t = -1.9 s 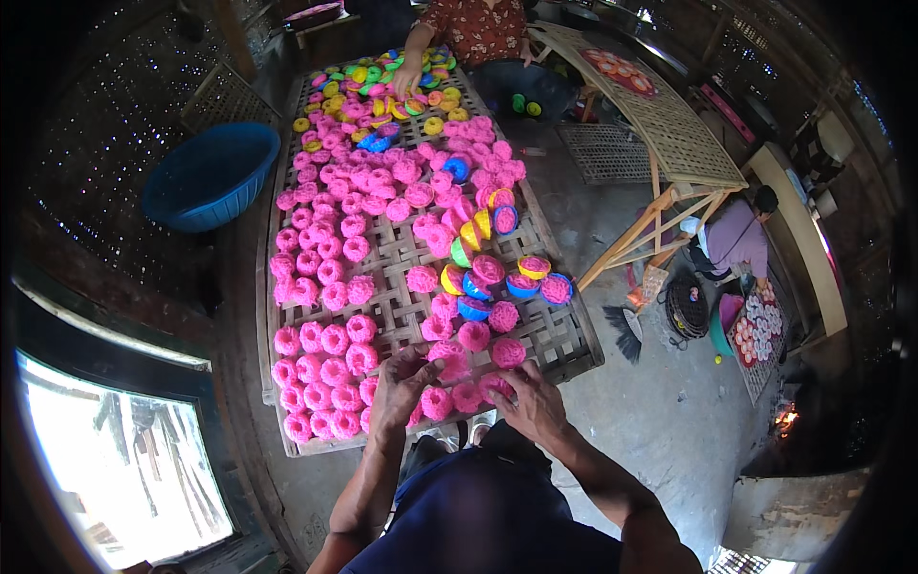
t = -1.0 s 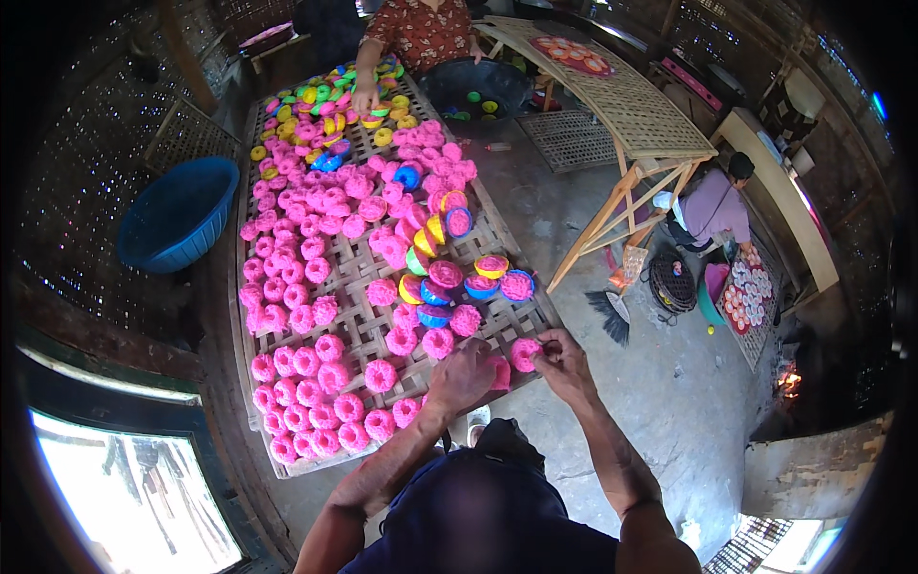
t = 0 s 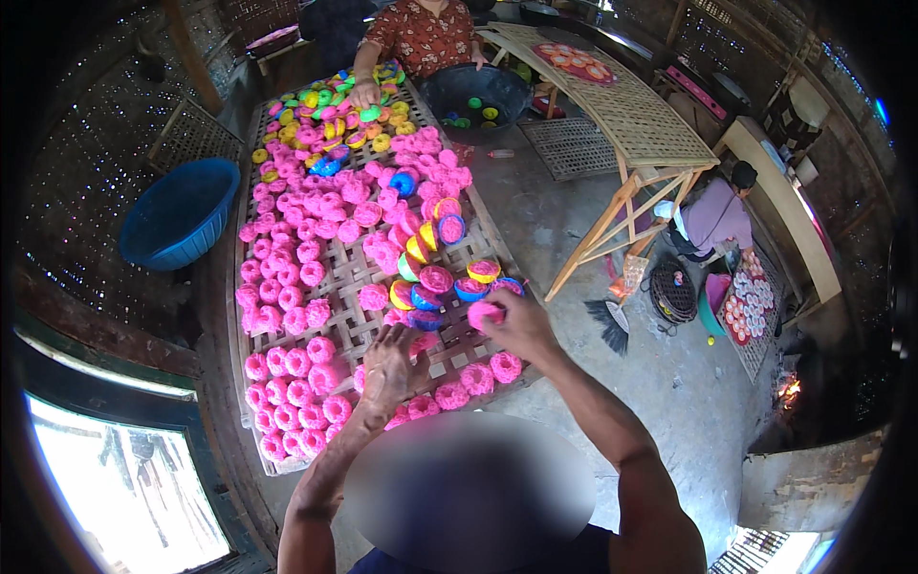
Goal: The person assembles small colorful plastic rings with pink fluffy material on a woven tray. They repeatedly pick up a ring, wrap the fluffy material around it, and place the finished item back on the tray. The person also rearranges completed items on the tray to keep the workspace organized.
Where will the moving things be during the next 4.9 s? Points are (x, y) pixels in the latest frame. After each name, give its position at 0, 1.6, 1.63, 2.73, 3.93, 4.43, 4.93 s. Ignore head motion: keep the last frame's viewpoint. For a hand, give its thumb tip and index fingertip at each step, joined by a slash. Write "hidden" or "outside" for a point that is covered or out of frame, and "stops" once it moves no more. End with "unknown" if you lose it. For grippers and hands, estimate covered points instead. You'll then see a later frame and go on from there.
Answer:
pink fluffy ring: (485, 314) (396, 392) (394, 394) (393, 388) (393, 388) (393, 388) hidden
pink fluffy ring: (396, 319) (396, 319) (396, 319) (386, 314) (380, 363) (380, 363) hidden
pink fluffy ring: (373, 297) (373, 297) (373, 297) (373, 297) (372, 284) (345, 327) (347, 323)
left hand: (419, 354)/(419, 333) (361, 389)/(367, 374) (362, 391)/(368, 375) (380, 342)/(368, 332) (335, 365)/(331, 356) (326, 362)/(324, 357) (338, 367)/(317, 339)
right hand: (483, 323)/(491, 300) (401, 390)/(404, 372) (400, 391)/(402, 374) (399, 308)/(396, 291) (378, 291)/(374, 272) (353, 336)/(341, 321) (349, 359)/(345, 351)

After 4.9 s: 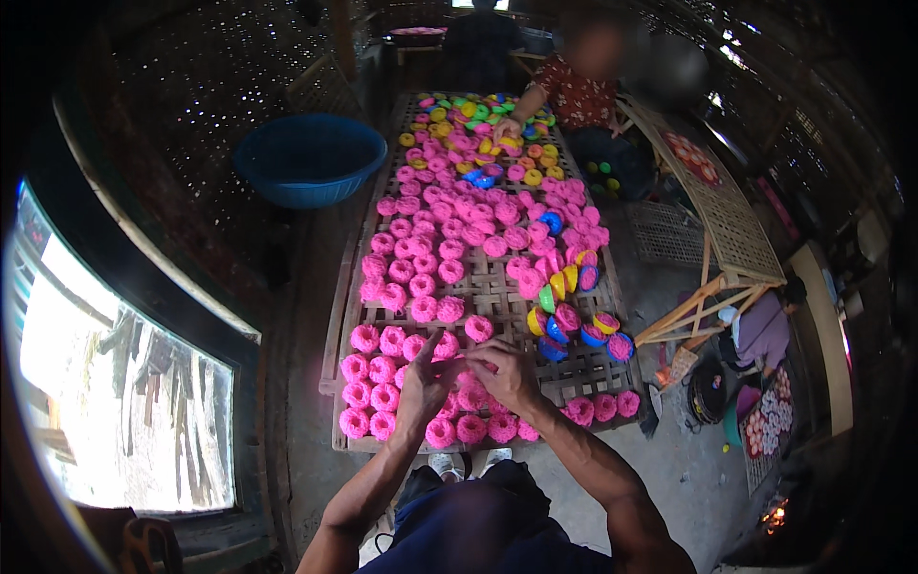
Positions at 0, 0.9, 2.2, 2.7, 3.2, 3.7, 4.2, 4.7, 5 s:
blue plastic mold: (552, 349) (552, 349) (518, 368) (462, 381) (485, 379) (498, 361) (510, 344) (521, 329) (513, 317)
blue plastic mold: (556, 330) (556, 330) (556, 330) (556, 330) (553, 330) (553, 366) (571, 341) (594, 344) (597, 346)
yellow plastic mold: (536, 321) (536, 321) (536, 321) (536, 321) (534, 321) (537, 368) (535, 369) (540, 330) (529, 317)
left hand: (457, 366)/(439, 333) (480, 399)/(474, 394) (536, 364)/(519, 354) (473, 370)/(456, 355) (490, 362)/(485, 356) (527, 350)/(520, 350) (528, 343)/(521, 335) (540, 346)/(526, 315) (530, 334)/(518, 306)
right hand: (472, 361)/(470, 352) (561, 392)/(559, 382) (544, 366)/(533, 361) (524, 392)/(521, 381) (546, 343)/(556, 334) (555, 366)/(555, 360) (575, 344)/(580, 341) (596, 350)/(598, 346) (598, 351)/(600, 347)

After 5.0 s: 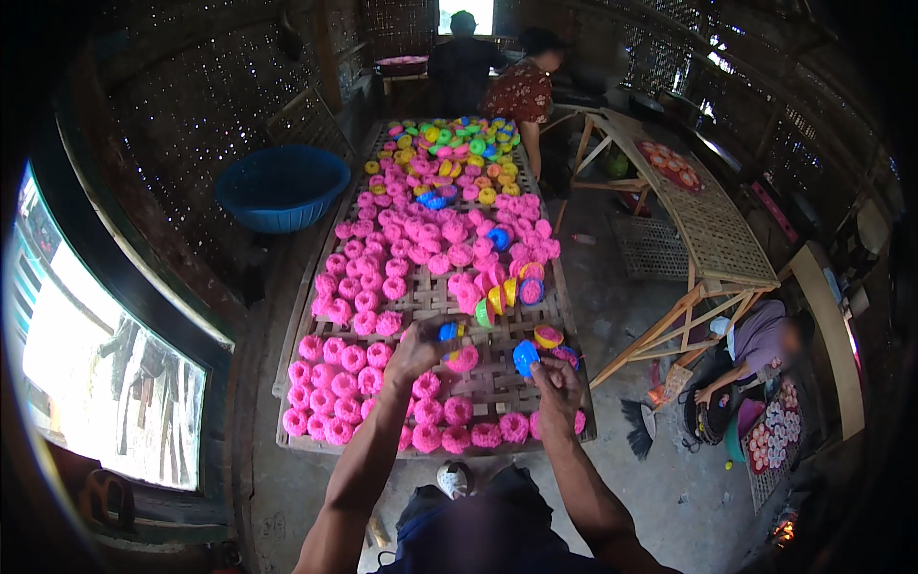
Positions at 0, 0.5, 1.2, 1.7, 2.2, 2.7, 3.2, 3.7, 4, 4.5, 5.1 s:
blue plastic mold: (450, 331) (408, 310) (437, 374) (436, 388) (408, 379) (419, 377) (415, 371) (383, 379) (399, 369) (420, 353) (413, 350)
blue plastic mold: (526, 359) (518, 354) (450, 371) (447, 385) (417, 375) (429, 374) (425, 368) (392, 373) (408, 363) (428, 349) (424, 345)
yellow plastic mold: (460, 330) (454, 346) (444, 372) (441, 386) (412, 376) (425, 376) (420, 369) (387, 376) (404, 366) (424, 351) (419, 347)
green plastic mold: (483, 313) (483, 313) (483, 313) (483, 313) (483, 313) (483, 313) (483, 313) (483, 313) (480, 316) (437, 344) (435, 341)
yellow plastic mold: (496, 300) (496, 300) (496, 300) (496, 300) (496, 300) (496, 300) (496, 300) (496, 300) (492, 300) (470, 368) (462, 354)
yellow plastic mold: (511, 291) (511, 291) (511, 291) (511, 291) (511, 291) (511, 291) (511, 291) (511, 291) (507, 295) (493, 325) (473, 366)
left hand: (464, 347)/(456, 321) (431, 317)/(425, 295) (462, 368)/(457, 358) (462, 385)/(449, 371) (428, 366)/(425, 363) (452, 375)/(438, 360) (446, 370)/(435, 354) (409, 369)/(401, 360) (426, 360)/(417, 353) (448, 349)/(439, 340) (444, 349)/(436, 338)
right hand: (534, 364)/(538, 361) (527, 361)/(533, 356) (464, 390)/(462, 378) (486, 390)/(488, 370) (479, 377)/(480, 359) (448, 392)/(446, 372) (460, 373)/(460, 358) (467, 358)/(476, 345) (480, 327)/(491, 316) (459, 372)/(457, 360) (488, 350)/(485, 340)

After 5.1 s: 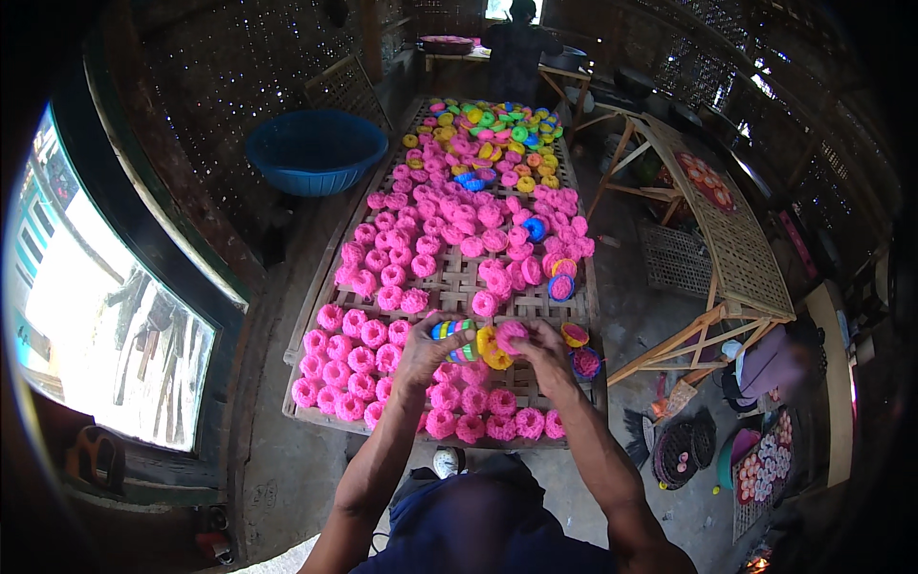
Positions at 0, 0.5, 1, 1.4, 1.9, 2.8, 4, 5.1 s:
blue plastic mold: (439, 331) (430, 343) (432, 343) (444, 337) (436, 333) (427, 339) (423, 331) (335, 280)
yellow plastic mold: (488, 342) (486, 339) (489, 329) (476, 330) (470, 327) (461, 330) (454, 325) (358, 274)
yellow plastic mold: (498, 356) (499, 351) (508, 336) (486, 330) (488, 334) (490, 340) (461, 332) (362, 264)
left hand: (471, 335)/(462, 322) (462, 343)/(454, 334) (467, 338)/(454, 330) (480, 337)/(463, 326) (478, 338)/(455, 322) (468, 341)/(448, 329) (462, 334)/(441, 319) (349, 261)/(354, 266)
right hand: (513, 341)/(511, 330) (504, 374)/(514, 359) (501, 348)/(508, 330) (486, 354)/(484, 340) (499, 342)/(494, 332) (510, 355)/(518, 343) (484, 348)/(480, 338) (457, 346)/(462, 332)

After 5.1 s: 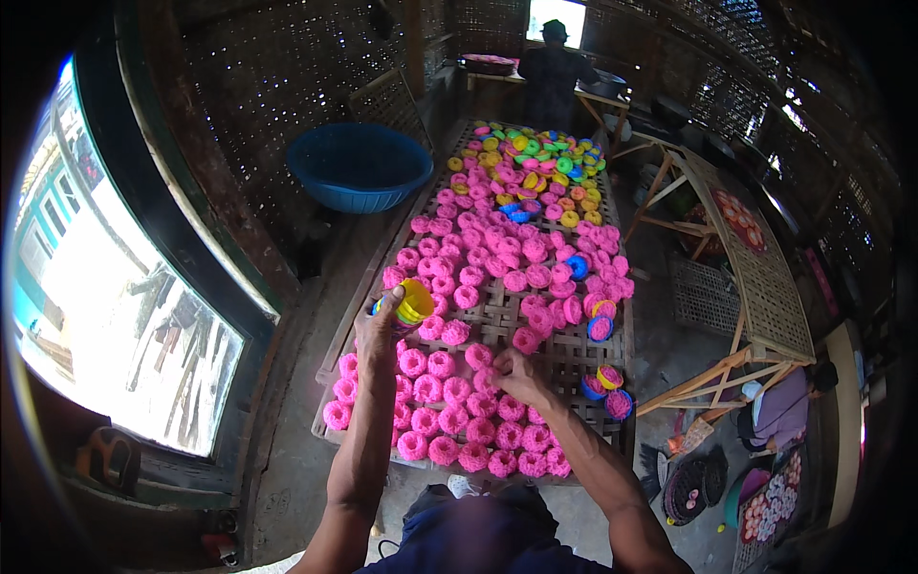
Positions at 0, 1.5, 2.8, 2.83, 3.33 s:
yellow plastic mold: (415, 300) (430, 310) (366, 185) (368, 190) (379, 178)
left hand: (396, 290)/(398, 293) (404, 296)/(409, 298) (332, 177)/(344, 185) (338, 186)/(345, 195) (375, 348)/(374, 333)
right hand: (492, 377)/(497, 364) (495, 375)/(498, 369) (568, 390)/(571, 375) (571, 391)/(574, 376) (526, 399)/(524, 384)

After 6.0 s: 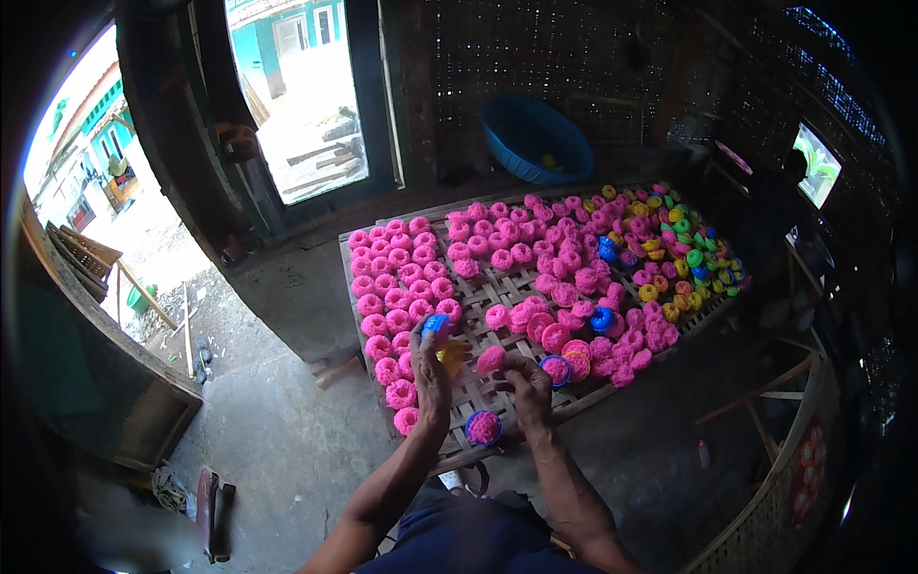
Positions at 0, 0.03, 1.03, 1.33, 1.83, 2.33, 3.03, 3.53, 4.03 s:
yellow plastic mold: (450, 359) (451, 357) (439, 362) (435, 378) (459, 362) (468, 360) (432, 358) (489, 348) (496, 333)
blue plastic mold: (436, 326) (438, 327) (422, 332) (417, 355) (437, 360) (455, 368) (422, 367) (478, 357) (486, 339)
blue plastic mold: (482, 428) (482, 428) (482, 427) (485, 384) (471, 361) (473, 360) (439, 361) (494, 352) (501, 334)
bunch of pink plastic molds: (559, 342) (559, 342) (559, 342) (559, 342) (559, 342) (559, 342) (559, 342) (537, 334) (525, 344)
left hand: (428, 333)/(437, 320) (427, 332)/(439, 320) (408, 343)/(414, 330) (406, 368)/(416, 353) (434, 366)/(435, 351) (472, 365)/(446, 354) (436, 357)/(415, 351) (492, 349)/(477, 344) (509, 332)/(496, 329)
right hand: (506, 368)/(502, 359) (506, 368)/(503, 360) (490, 406)/(476, 383) (484, 413)/(472, 368) (469, 390)/(469, 342) (478, 377)/(479, 362) (488, 356)/(485, 343) (530, 350)/(541, 313) (528, 361)/(520, 325)

